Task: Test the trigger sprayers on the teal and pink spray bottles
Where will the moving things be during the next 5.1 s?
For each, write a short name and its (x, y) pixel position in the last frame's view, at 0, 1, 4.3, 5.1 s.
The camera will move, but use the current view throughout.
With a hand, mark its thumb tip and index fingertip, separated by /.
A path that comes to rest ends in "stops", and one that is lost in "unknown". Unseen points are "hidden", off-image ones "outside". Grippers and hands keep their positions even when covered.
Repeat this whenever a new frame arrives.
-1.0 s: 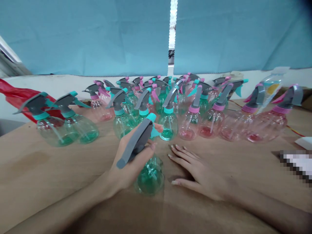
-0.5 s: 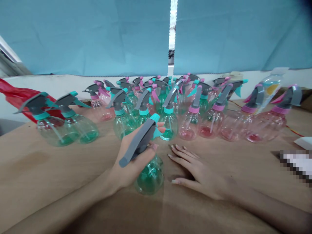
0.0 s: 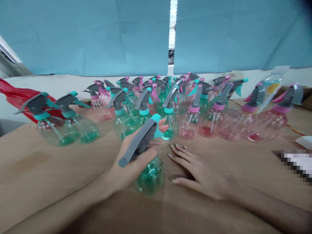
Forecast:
teal spray bottle with grey trigger head: (146, 159) (153, 168) hidden (150, 166)
left hand: (158, 148)/(164, 121) (167, 158)/(173, 130) unknown

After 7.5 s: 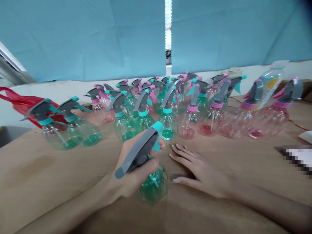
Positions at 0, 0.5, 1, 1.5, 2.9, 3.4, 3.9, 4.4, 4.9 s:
teal spray bottle with grey trigger head: (149, 167) (150, 164) (150, 164) (143, 166) (98, 137) (100, 131) (102, 129) (101, 127) (101, 127)
teal spray bottle with grey trigger head: (123, 120) (123, 120) (123, 120) (123, 120) (123, 120) (123, 126) (124, 126) (123, 126) (120, 131)
left hand: (154, 159)/(161, 150) (157, 156)/(164, 137) (157, 153)/(164, 136) (148, 155)/(154, 137) (98, 138)/(95, 132) (100, 132)/(97, 127) (101, 130)/(94, 119) (100, 129)/(93, 116) (100, 128)/(94, 119)
right hand: (178, 183)/(170, 155) (178, 183)/(170, 154) (175, 189)/(167, 157) (135, 209)/(142, 155) (116, 137)/(129, 119) (114, 125)/(124, 118) (116, 127)/(124, 118) (115, 126)/(122, 118) (111, 131)/(118, 122)

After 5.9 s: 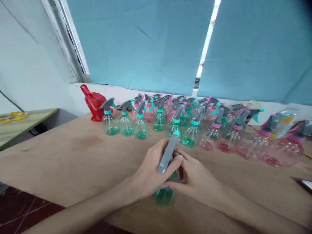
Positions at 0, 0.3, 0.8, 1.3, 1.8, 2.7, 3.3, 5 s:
teal spray bottle with grey trigger head: (166, 174) (179, 172) (188, 160) (192, 154) (193, 152) (192, 151) (191, 151) (188, 148)
left hand: (180, 156)/(181, 147) (189, 156)/(192, 143) (194, 152)/(203, 145) (198, 147)/(206, 139) (197, 146)/(205, 142) (200, 144)/(204, 134) (199, 145)/(204, 136) (194, 141)/(199, 136)
right hand: (161, 186)/(163, 164) (183, 184)/(180, 166) (197, 177)/(192, 157) stops

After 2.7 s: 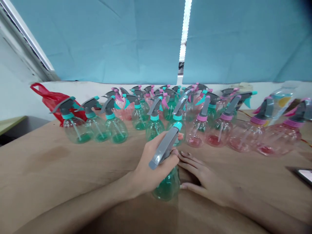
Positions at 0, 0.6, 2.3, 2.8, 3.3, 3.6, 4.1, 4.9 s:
teal spray bottle with grey trigger head: (165, 166) (164, 165) (160, 162) (160, 161) stops
left hand: (176, 154)/(183, 138) (176, 155)/(182, 140) (169, 149)/(176, 142) (169, 150)/(177, 138) (170, 151)/(179, 137) (169, 151)/(179, 135) (171, 147)/(179, 138) (172, 147)/(178, 135)

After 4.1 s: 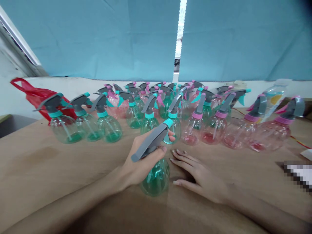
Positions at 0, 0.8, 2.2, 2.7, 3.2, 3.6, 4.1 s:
left hand: (165, 146)/(173, 136) (166, 147)/(172, 134) (162, 146)/(168, 143) (161, 146)/(169, 135) (162, 145)/(169, 128) (164, 146)/(170, 129) (163, 147)/(171, 130)

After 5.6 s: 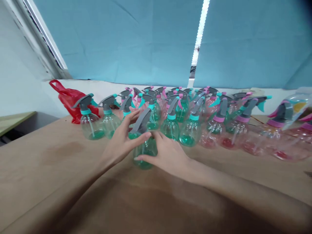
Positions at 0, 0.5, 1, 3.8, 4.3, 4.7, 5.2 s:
teal spray bottle with grey trigger head: (144, 143) (148, 126) (149, 122) stops
left hand: (150, 133)/(143, 113) (135, 146)/(136, 143) (137, 149)/(139, 148) (92, 125)/(90, 124) (114, 124)/(103, 122) unknown
right hand: (136, 157)/(149, 133) (144, 134)/(154, 123) (146, 131)/(155, 117) (122, 128)/(132, 117) (124, 128)/(132, 118) (125, 133)/(134, 117) (174, 133)/(175, 132)

